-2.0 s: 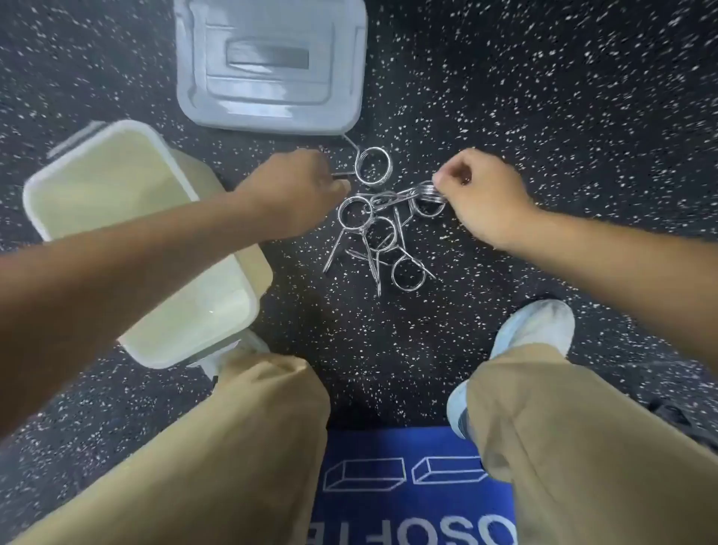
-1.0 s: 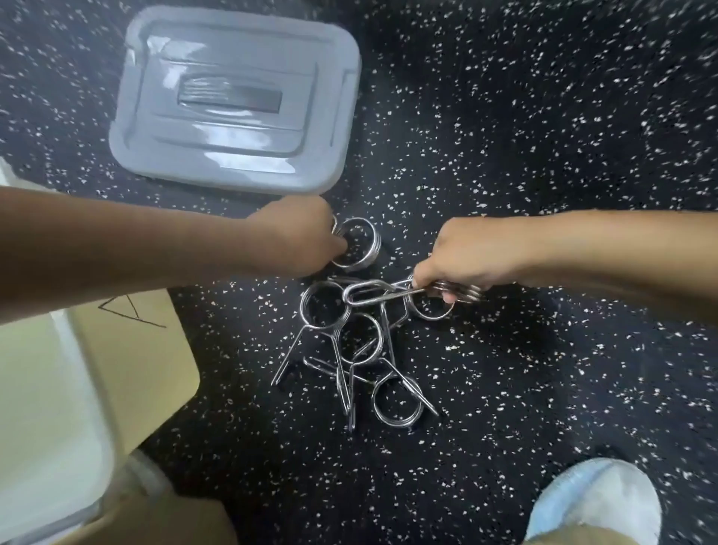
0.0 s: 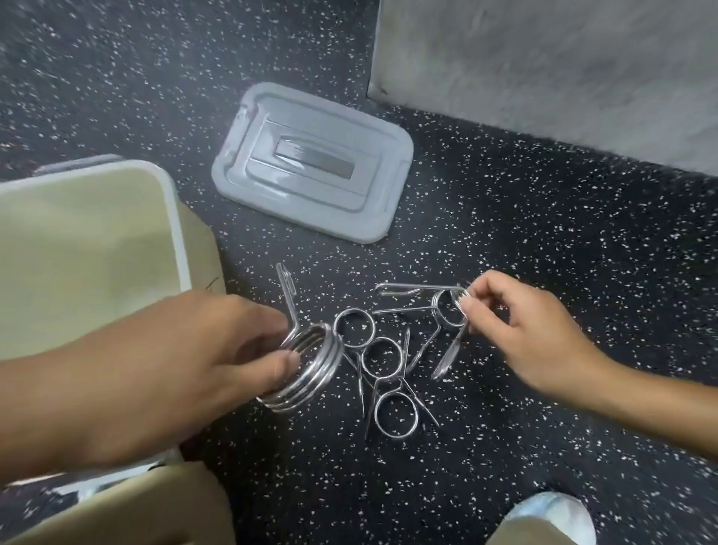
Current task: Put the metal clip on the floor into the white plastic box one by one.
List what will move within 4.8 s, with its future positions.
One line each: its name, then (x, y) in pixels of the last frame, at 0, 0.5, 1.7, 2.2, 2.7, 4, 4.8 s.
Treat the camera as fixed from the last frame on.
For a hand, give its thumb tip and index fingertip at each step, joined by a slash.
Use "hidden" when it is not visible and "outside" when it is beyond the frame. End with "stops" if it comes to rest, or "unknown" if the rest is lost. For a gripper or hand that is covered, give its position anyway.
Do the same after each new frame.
metal spring clip: (301, 362) (193, 356) (139, 369) (113, 377) stops
metal spring clip: (460, 303) (361, 285) (102, 278) (113, 267) (89, 257) (140, 287) (140, 287)
left hand: (302, 361)/(261, 356) (182, 343)/(135, 357) (121, 345)/(137, 351) (109, 369)/(107, 354) outside/(13, 390) (63, 389)/(56, 379) (322, 347)/(302, 339)
right hand: (461, 298)/(467, 318) (346, 289)/(333, 298) (65, 307)/(27, 299) (9, 269)/(77, 298) (18, 264)/(50, 261) (67, 248)/(81, 242) (386, 310)/(379, 314)

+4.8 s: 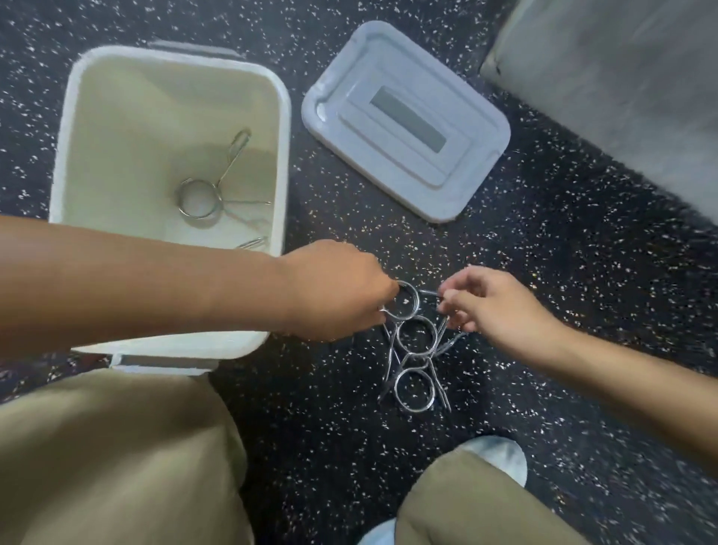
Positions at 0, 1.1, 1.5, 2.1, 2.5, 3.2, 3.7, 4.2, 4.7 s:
metal spring clip: (398, 301) (372, 291) (378, 274) (230, 233) (135, 244) (191, 271) (181, 264) stops
metal spring clip: (416, 336) (448, 313) (459, 316) (426, 292) (365, 276) (378, 245) (282, 203) (137, 144) (188, 173)
left hand: (384, 312)/(363, 299) (357, 280)/(365, 277) (373, 276)/(352, 269) (238, 220)/(226, 224) (137, 231)/(144, 234) (166, 244)/(181, 253) (156, 241)/(158, 247) (143, 288)/(139, 271) (149, 296)/(139, 283)
right hand: (446, 295)/(438, 297) (448, 327)/(445, 324) (443, 333)/(452, 329) (403, 305)/(408, 304) (349, 292)/(342, 291) (356, 287)/(364, 278) (273, 195)/(254, 191) (128, 121)/(123, 117) (186, 165)/(188, 169)

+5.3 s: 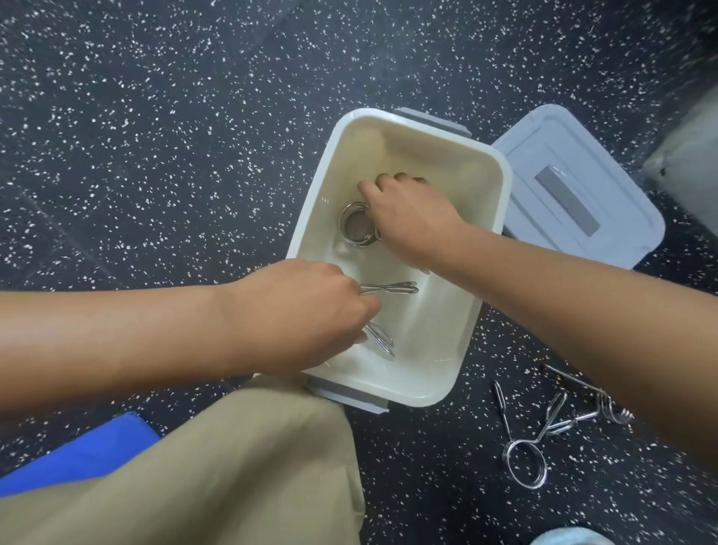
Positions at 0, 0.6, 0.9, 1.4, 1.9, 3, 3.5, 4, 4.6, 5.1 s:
metal spring clip: (525, 457) (525, 457) (525, 457) (525, 457) (527, 458) (525, 429) (506, 410) (390, 298) (350, 292) (348, 288)
metal spring clip: (611, 408) (611, 408) (611, 408) (611, 408) (613, 399) (628, 429) (615, 404) (576, 380) (545, 371) (559, 327)
left hand: (371, 331)/(352, 313) (500, 358)/(467, 332) (580, 409)/(541, 379) (539, 456)/(505, 470) (523, 469)/(513, 471) (520, 426)/(518, 431) (512, 403)/(505, 403) (396, 273)/(392, 279) (332, 276)/(344, 282) (328, 274)/(336, 277)
right hand: (381, 205)/(371, 191) (558, 338)/(544, 306) (662, 407)/(640, 370) (664, 414)/(656, 410) (601, 414)/(592, 393) (627, 451)/(616, 415) (631, 426)/(602, 401) (572, 378)/(569, 384) (528, 387)/(529, 367) (562, 348)/(542, 335)

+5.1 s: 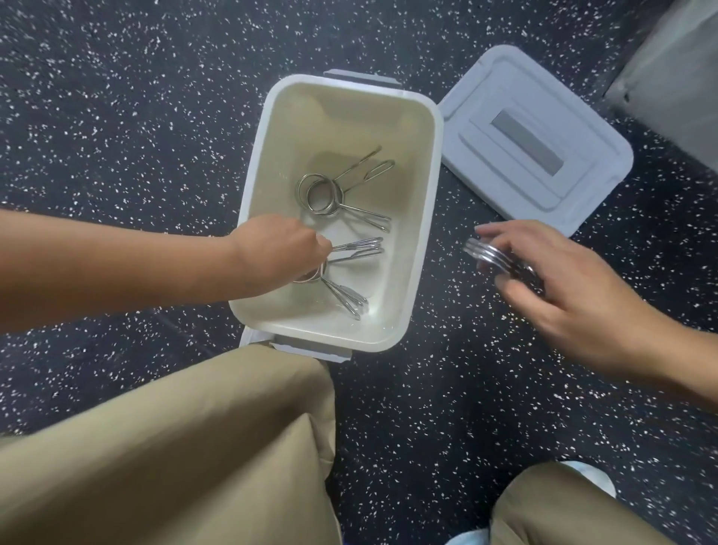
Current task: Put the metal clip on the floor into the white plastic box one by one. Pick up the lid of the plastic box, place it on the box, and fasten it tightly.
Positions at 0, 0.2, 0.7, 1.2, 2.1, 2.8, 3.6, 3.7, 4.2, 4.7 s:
metal spring clip: (494, 257) (464, 209) (333, 147) (317, 175) (336, 176) (336, 176) (336, 176) (336, 176) (336, 176) hidden
gray plastic box lid: (527, 143) (527, 143) (527, 143) (527, 143) (527, 143) (530, 146) (537, 153) (543, 156) (471, 202) (356, 213)
left hand: (289, 244)/(300, 246) (287, 244)/(295, 253) (280, 256)/(281, 256) (289, 276)/(276, 274) (356, 243)/(328, 242) (417, 240)/(382, 244) (388, 226)/(347, 234) (383, 218)/(350, 223) (339, 180)/(323, 187) (308, 192)/(301, 170)
right hand: (499, 278)/(481, 269) (471, 224)/(464, 221) (333, 121)/(347, 136) (337, 155)/(333, 149) (412, 132)/(409, 131) (519, 134)/(544, 121) (533, 138)/(567, 153) (538, 137)/(579, 158) (471, 177)/(522, 211) (352, 176)/(370, 207)

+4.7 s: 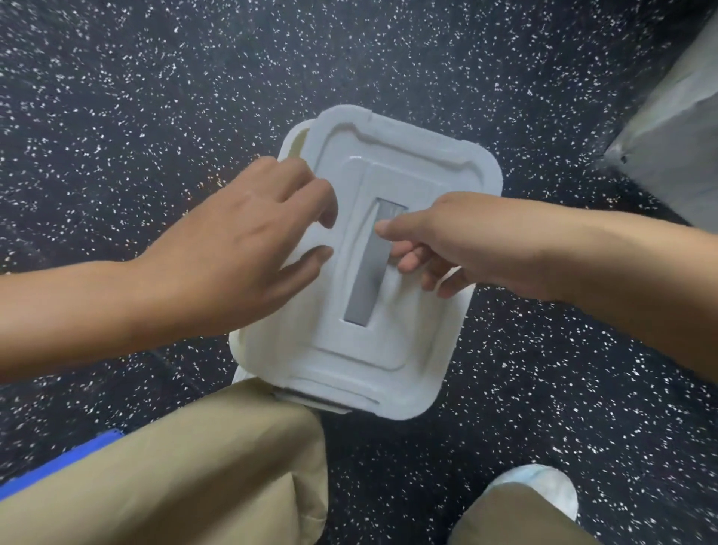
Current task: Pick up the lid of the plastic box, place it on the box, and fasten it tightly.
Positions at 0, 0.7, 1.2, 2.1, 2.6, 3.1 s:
gray plastic box lid: (372, 263) (349, 253) (351, 249) stops
left hand: (328, 243)/(321, 218) (320, 429)/(378, 322) (311, 394)/(377, 320) (430, 336)/(413, 310) (475, 319)/(437, 311) (467, 318)/(434, 313)
right hand: (372, 227)/(386, 257) (379, 136)/(401, 100) (379, 157)/(392, 131) (473, 181)/(463, 193) (486, 239)/(469, 270) (496, 317)/(481, 343)

